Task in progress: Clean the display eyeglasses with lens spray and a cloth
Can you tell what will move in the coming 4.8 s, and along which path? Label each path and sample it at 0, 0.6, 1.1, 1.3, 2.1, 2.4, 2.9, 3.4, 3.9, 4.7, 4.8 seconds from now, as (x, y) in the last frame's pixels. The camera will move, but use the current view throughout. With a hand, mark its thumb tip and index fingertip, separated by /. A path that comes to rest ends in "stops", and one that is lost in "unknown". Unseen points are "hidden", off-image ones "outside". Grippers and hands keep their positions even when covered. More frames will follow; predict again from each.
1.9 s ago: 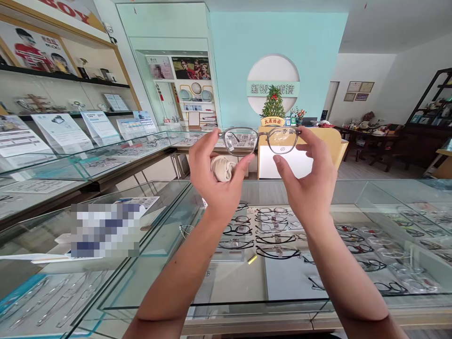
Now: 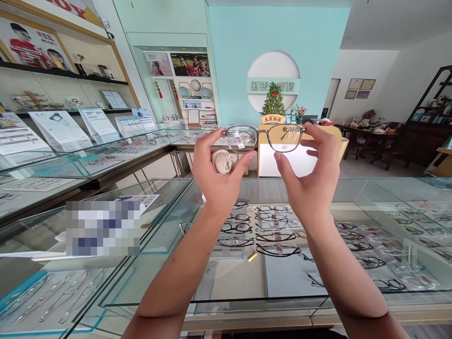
gray-framed eyeglasses: (263, 137) (262, 137) (259, 136) (259, 139) (265, 142) (265, 142) (262, 141) (274, 162) (272, 153) (253, 182) (251, 194)
cream cleaning cloth: (224, 162) (223, 163) (220, 160) (219, 160) (222, 160) (224, 160) (223, 160) (235, 165) (242, 168) (230, 191) (229, 201)
left hand: (253, 153)/(222, 130) (256, 156)/(220, 132) (250, 151)/(216, 126) (251, 152)/(215, 124) (256, 157)/(223, 128) (258, 159)/(224, 126) (255, 157)/(225, 127) (267, 172)/(254, 135) (267, 160)/(262, 163) (252, 189)/(248, 191) (247, 204)/(243, 206)
right hand: (280, 155)/(301, 123) (280, 157)/(297, 126) (295, 151)/(300, 124) (310, 146)/(300, 128) (316, 143)/(305, 135) (315, 144)/(306, 133) (304, 143)/(295, 143) (277, 160)/(276, 165) (279, 152)/(275, 155) (278, 188)/(277, 196) (289, 191)/(301, 206)

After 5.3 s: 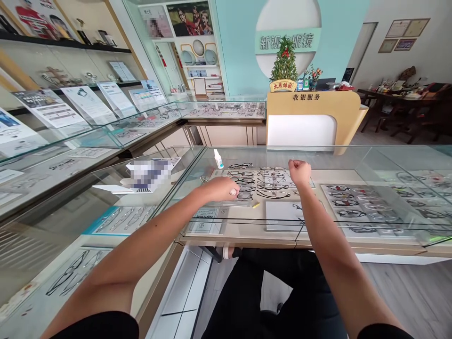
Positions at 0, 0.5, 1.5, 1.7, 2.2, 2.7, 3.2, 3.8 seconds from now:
cream cleaning cloth: (233, 192) (234, 192) (240, 179) (238, 176) (238, 153) (242, 162) stops
left hand: (233, 197)/(234, 199) (234, 195)/(235, 198) (235, 186)/(236, 188) (234, 183)/(235, 185) (250, 154)/(247, 155) (253, 155)/(250, 157) stops
right hand: (292, 162)/(297, 170) (288, 164)/(294, 171) (287, 163)/(292, 172) (287, 164)/(293, 172) (282, 161)/(280, 161) (261, 159)/(261, 161) (255, 161)/(259, 166) (274, 153)/(277, 150)

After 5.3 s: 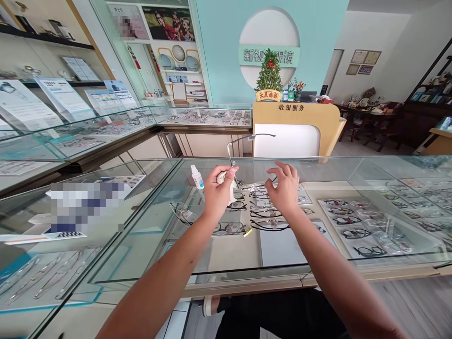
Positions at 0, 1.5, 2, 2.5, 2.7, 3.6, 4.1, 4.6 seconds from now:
thin metal-framed eyeglasses: (237, 165) (273, 172) (272, 172) (272, 170) (273, 168) (263, 175) (253, 181) (260, 176)
small white spray bottle: (197, 177) (197, 177) (197, 177) (190, 170) (197, 161) (222, 180) (234, 183) (236, 186)
left hand: (235, 167)/(233, 172) (229, 176)/(225, 168) (214, 171)/(208, 167) (210, 174)/(201, 168) (207, 161)/(204, 155) (217, 155)/(229, 181) (239, 171)/(241, 185) (242, 173)/(244, 188)
right hand: (270, 180)/(266, 174) (262, 179)/(259, 178) (263, 178)/(258, 178) (266, 177)/(259, 178) (268, 175)/(260, 178) (260, 179)/(252, 184) (253, 186)/(247, 196) (260, 177)/(251, 184)

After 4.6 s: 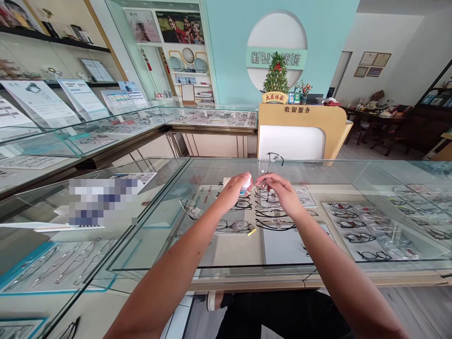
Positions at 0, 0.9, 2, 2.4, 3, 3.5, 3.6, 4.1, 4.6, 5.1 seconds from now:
cream cleaning cloth: (227, 183) (227, 183) (237, 186) (237, 187) (236, 185) (240, 171) (240, 170) (247, 172) (250, 173) (257, 174)
small white spray bottle: (245, 185) (204, 169) (204, 177) stops
left hand: (250, 173)/(250, 188) (209, 173)/(206, 167) (226, 182)/(228, 177) (226, 182)/(231, 179) (226, 182)/(231, 180) (229, 166)/(225, 163) (228, 164)/(225, 162) (243, 169)/(242, 166) (247, 169)/(247, 168) (246, 166)/(247, 176)
right hand: (267, 177)/(257, 183) (271, 175)/(262, 179) (270, 174)/(262, 179) (271, 175)/(262, 180) (270, 175)/(261, 180) (269, 177)/(260, 183) (268, 177)/(259, 184) (261, 181)/(255, 190) (258, 184)/(255, 195) (258, 184)/(254, 195)

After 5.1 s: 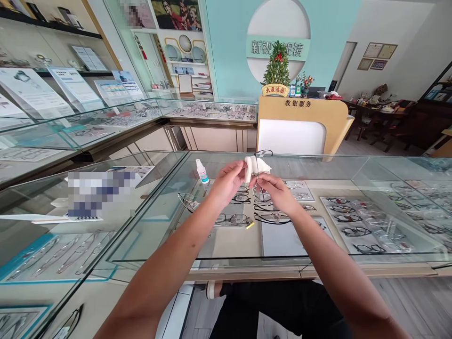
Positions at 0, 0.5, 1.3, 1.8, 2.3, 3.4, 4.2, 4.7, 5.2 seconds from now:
thin metal-framed eyeglasses: (257, 175) (255, 176) (253, 178) (252, 179) (254, 179) (252, 179) (271, 168) (261, 171) (261, 171)
cream cleaning cloth: (255, 168) (257, 172) (256, 171) (254, 171) (255, 172) (252, 172) (260, 182) (257, 185) (261, 190)
left hand: (244, 160)/(245, 170) (254, 171)/(252, 180) (250, 166)/(251, 177) (248, 164)/(250, 176) (257, 171)/(254, 173) (245, 160)/(249, 180) (256, 172)/(264, 177) (261, 176)/(265, 184) (269, 190)/(264, 188)
right hand: (256, 178)/(252, 189) (254, 182)/(251, 193) (254, 182)/(253, 197) (252, 185)/(250, 199) (255, 182)/(252, 196) (251, 183)/(249, 198) (271, 167)/(262, 173) (261, 174)/(250, 176) (262, 174)/(252, 175)

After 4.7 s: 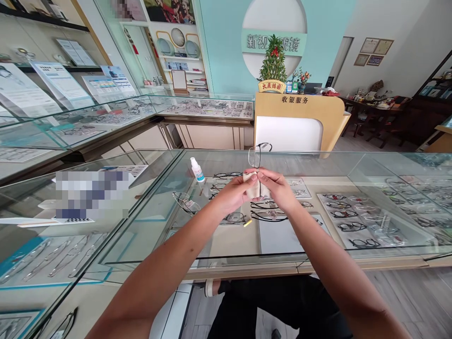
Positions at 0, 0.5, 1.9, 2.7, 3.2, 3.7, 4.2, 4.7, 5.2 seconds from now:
thin metal-framed eyeglasses: (257, 169) (257, 169) (259, 168) (260, 167) (278, 158) (274, 160) (259, 172) (258, 171) (245, 159)
cream cleaning cloth: (254, 184) (257, 188) (256, 189) (256, 188) (247, 171) (217, 176) (231, 170) (233, 174) (215, 170)
left hand: (257, 174)/(261, 182) (265, 188)/(261, 186) (255, 172)/(257, 182) (260, 175)/(255, 183) (241, 160)/(243, 163) (221, 150)/(216, 167) (255, 178)/(244, 150) (255, 176)/(244, 155) (238, 162)/(219, 148)
right hand: (257, 172)/(246, 174) (258, 172)/(248, 173) (257, 172)/(244, 167) (258, 170)/(243, 170) (277, 160)/(266, 157) (275, 162)/(265, 166) (265, 172)/(264, 186) (273, 168)/(268, 172) (266, 173)/(270, 153)

